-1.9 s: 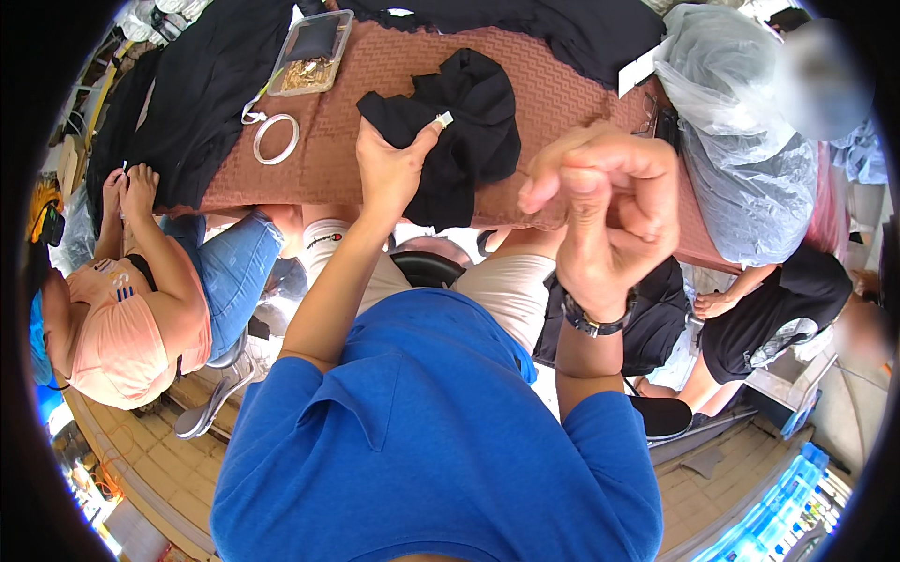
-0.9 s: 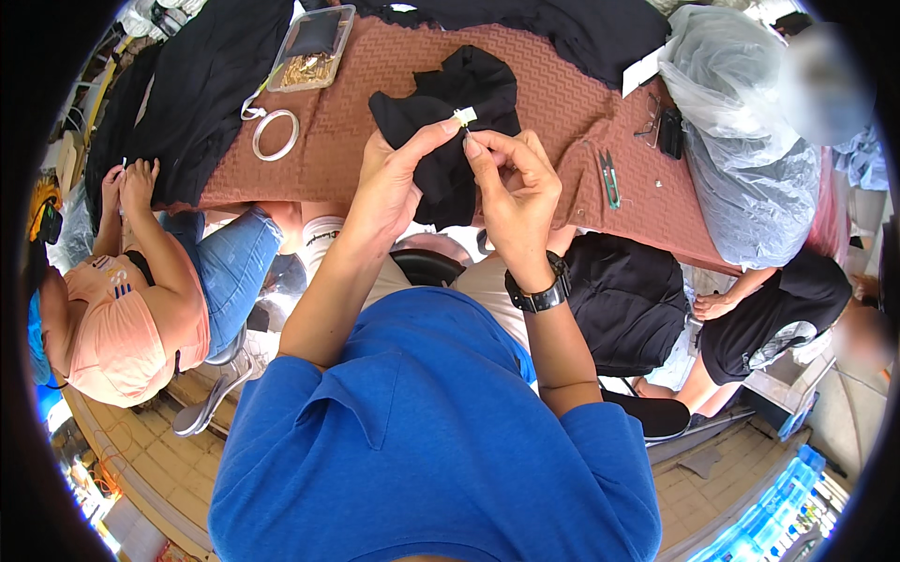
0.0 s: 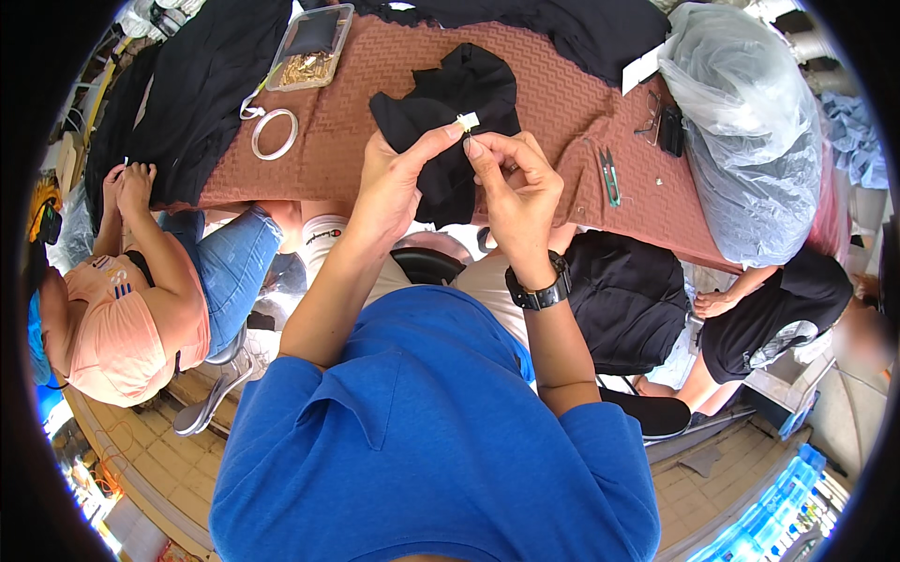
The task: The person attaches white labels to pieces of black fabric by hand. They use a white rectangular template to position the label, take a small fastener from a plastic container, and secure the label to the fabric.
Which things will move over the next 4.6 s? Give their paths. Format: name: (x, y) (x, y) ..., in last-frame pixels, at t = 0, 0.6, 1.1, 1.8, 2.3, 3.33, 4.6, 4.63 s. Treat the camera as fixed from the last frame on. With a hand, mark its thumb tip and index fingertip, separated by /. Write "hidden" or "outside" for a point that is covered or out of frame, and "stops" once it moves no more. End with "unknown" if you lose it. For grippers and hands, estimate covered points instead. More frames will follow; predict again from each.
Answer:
left hand: (453, 128)/(450, 118) (452, 129)/(446, 119) (456, 130)/(441, 125) (441, 117)/(444, 110) (448, 123)/(441, 110) (449, 124)/(434, 120) (395, 135)/(426, 134) (390, 136)/(424, 132)
right hand: (469, 149)/(470, 138) (492, 143)/(499, 120) (549, 106)/(556, 104) (474, 142)/(474, 129) (475, 145)/(474, 129) (470, 147)/(470, 137) (442, 160)/(440, 149) (440, 172)/(438, 159)

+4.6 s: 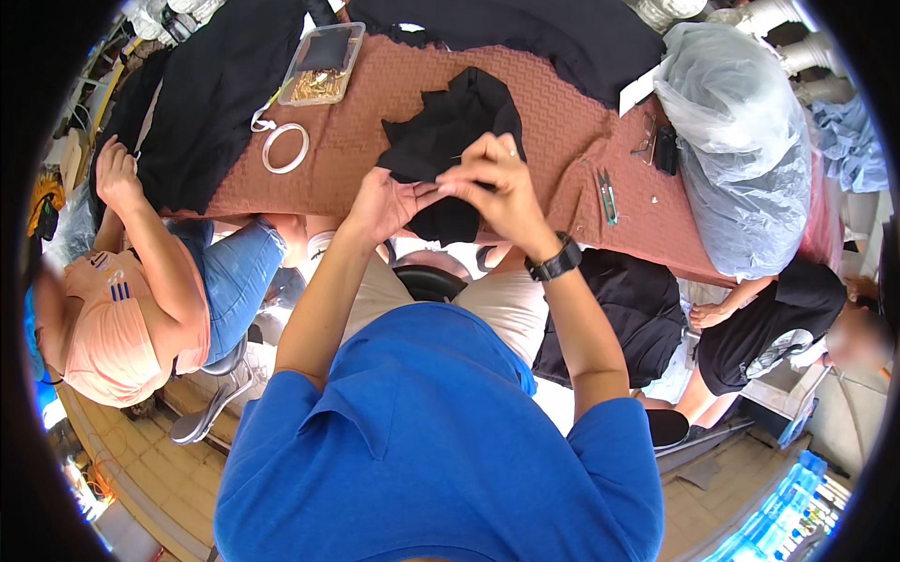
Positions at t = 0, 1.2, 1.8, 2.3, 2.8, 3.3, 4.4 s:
black garment with small white label: (453, 138) (456, 142) (461, 147) (464, 147) (468, 145) (474, 138) (473, 135)
left hand: (399, 156)/(431, 152) (458, 180)/(453, 160) (475, 188)/(456, 159) (479, 175)/(464, 147) (472, 157)/(477, 140) (453, 147)/(469, 152) (456, 147)/(481, 156)
right hand: (447, 191)/(446, 179) (467, 169)/(470, 166) (352, 288)/(352, 283) (348, 308)/(346, 302) (369, 315)/(368, 309) (467, 183)/(473, 169) (469, 179)/(472, 168)

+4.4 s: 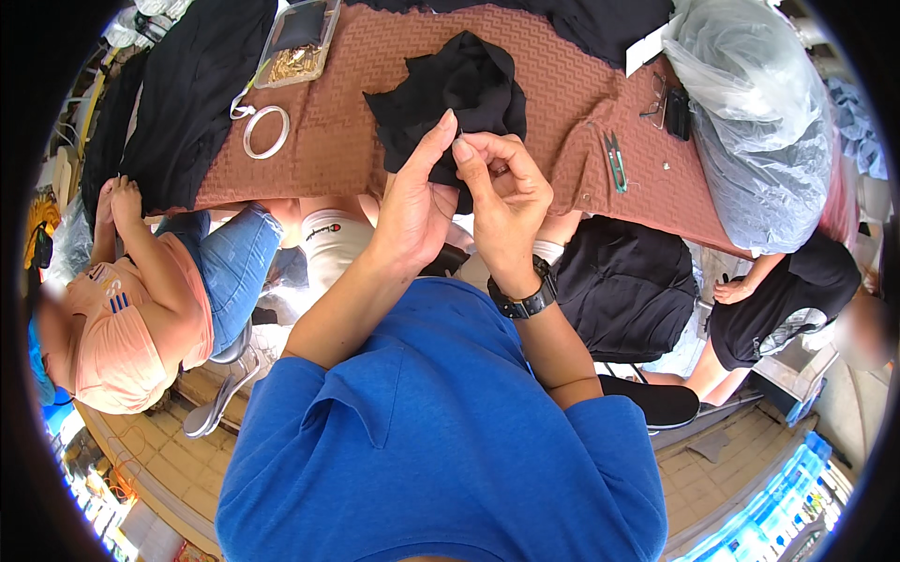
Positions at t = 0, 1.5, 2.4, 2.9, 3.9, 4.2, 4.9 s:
sewing needle with thread: (460, 135) (458, 135) (460, 118) (472, 118) (475, 132) (481, 125) (474, 131)
left hand: (439, 118)/(469, 125) (432, 120)/(470, 134) (431, 114)/(474, 110) (432, 135)/(462, 126) (437, 137)/(470, 126) (439, 138)/(470, 130) (469, 139)/(478, 135)
right hand: (457, 152)/(460, 140) (456, 150)/(460, 137) (494, 134)/(508, 134) (467, 146)/(482, 134) (502, 141)/(490, 127) (478, 143)/(483, 140) (494, 147)/(496, 144)

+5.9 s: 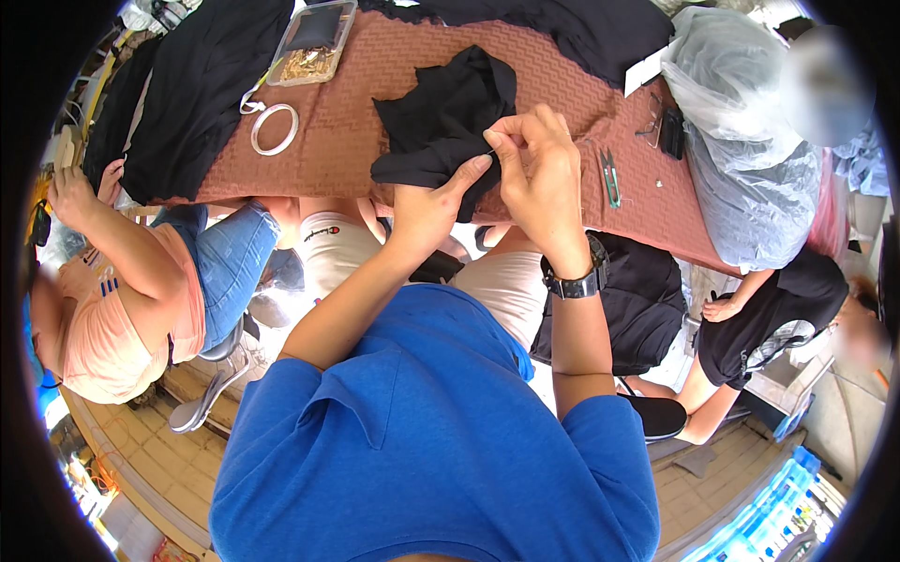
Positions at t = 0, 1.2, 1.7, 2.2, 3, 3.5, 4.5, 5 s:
green thread snips: (610, 178) (610, 178) (610, 178) hidden hidden (610, 168) (450, 186) (455, 176)
sewing needle with thread: (492, 150) (496, 141) (486, 147) (548, 74) (537, 13) hidden hidden hidden
left hand: (482, 158)/(486, 154) (485, 150)/(488, 157) (478, 154)/(482, 151) (484, 174)/(481, 177) (480, 154)/(469, 150) (403, 142)/(392, 126) (438, 136)/(443, 144) (436, 143)/(442, 149)
right hand: (499, 138)/(502, 138) (481, 175)/(497, 168) (490, 145)/(495, 148) (545, 37)/(532, 45) (538, 17)/(539, 22) (602, 167)/(619, 160) (461, 166)/(434, 187) (465, 161)/(443, 179)

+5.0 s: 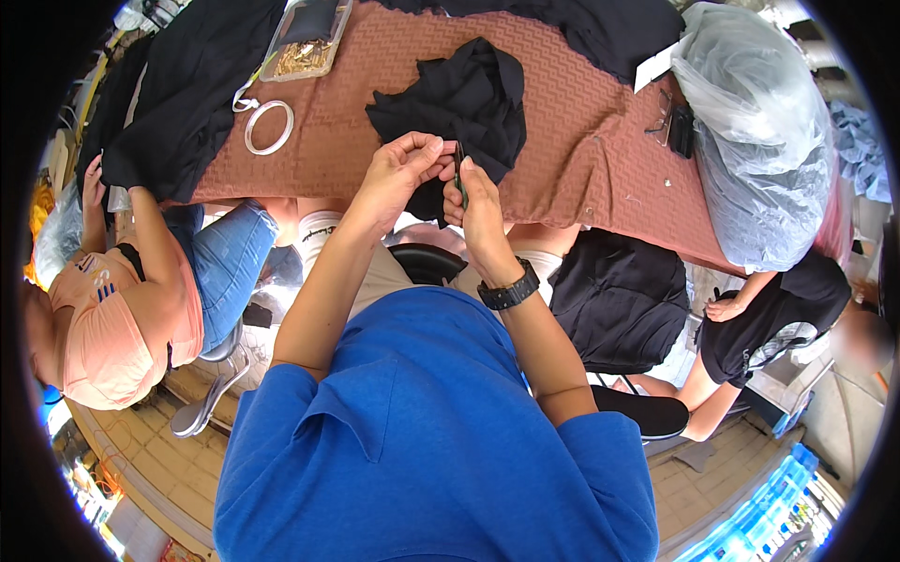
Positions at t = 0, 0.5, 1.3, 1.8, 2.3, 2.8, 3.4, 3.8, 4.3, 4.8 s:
green thread snips: (460, 177) (461, 175) (586, 157) (598, 175) stops
left hand: (439, 140)/(445, 147) (441, 144)/(447, 151) (428, 131)/(427, 133) (352, 127)/(360, 131) (383, 169)/(400, 131) (429, 199)/(443, 151) (421, 166)/(422, 160) (426, 162)/(426, 150) (432, 161)/(428, 157) (449, 169)/(443, 168)
right hand: (469, 159)/(447, 178) (466, 157)/(448, 178) (571, 156)/(590, 139) (481, 143)/(472, 143) (494, 144)/(495, 138) (436, 183)/(430, 172) (453, 168)/(449, 158) (452, 166)/(448, 156) (452, 171)/(452, 165) (462, 171)/(463, 170)

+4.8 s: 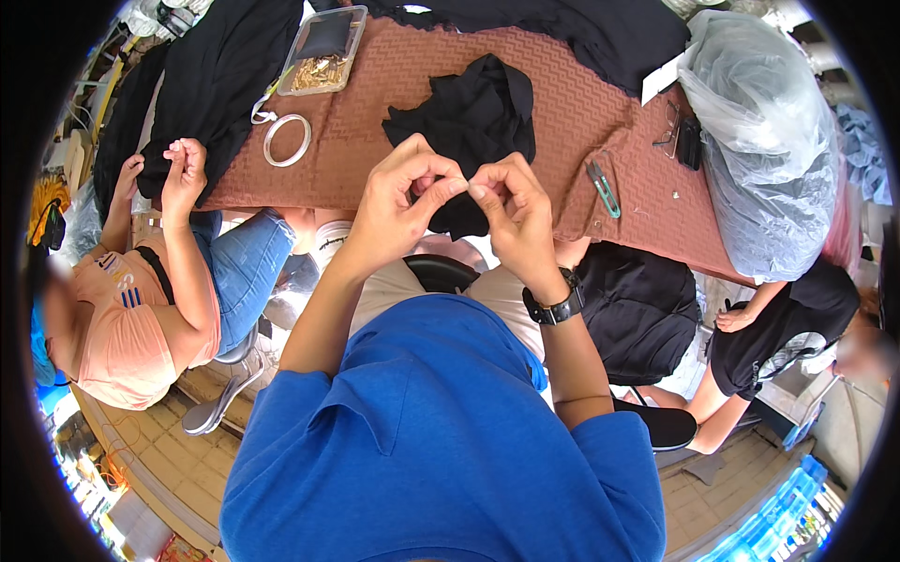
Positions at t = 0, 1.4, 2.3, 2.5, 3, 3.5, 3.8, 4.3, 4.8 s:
black garment with small white label: (467, 126) (467, 126) (467, 126) (467, 126) (467, 126) (467, 126) (467, 126) (469, 141) (447, 122)
left hand: (460, 185)/(454, 184) (467, 180)/(467, 173) (446, 224)/(445, 220) (468, 270)/(472, 257) (464, 262)/(477, 236) (427, 225)/(436, 204) (403, 182)/(408, 162) (403, 144)/(403, 126) (399, 33)/(426, 32)
right hand: (472, 187)/(474, 185) (477, 192)/(474, 180) (610, 196)/(609, 194) (623, 204)/(621, 202) (646, 156)/(643, 151) (644, 158)/(644, 154) (633, 154)/(641, 147) (501, 184)/(517, 165) (572, 79)/(532, 82)

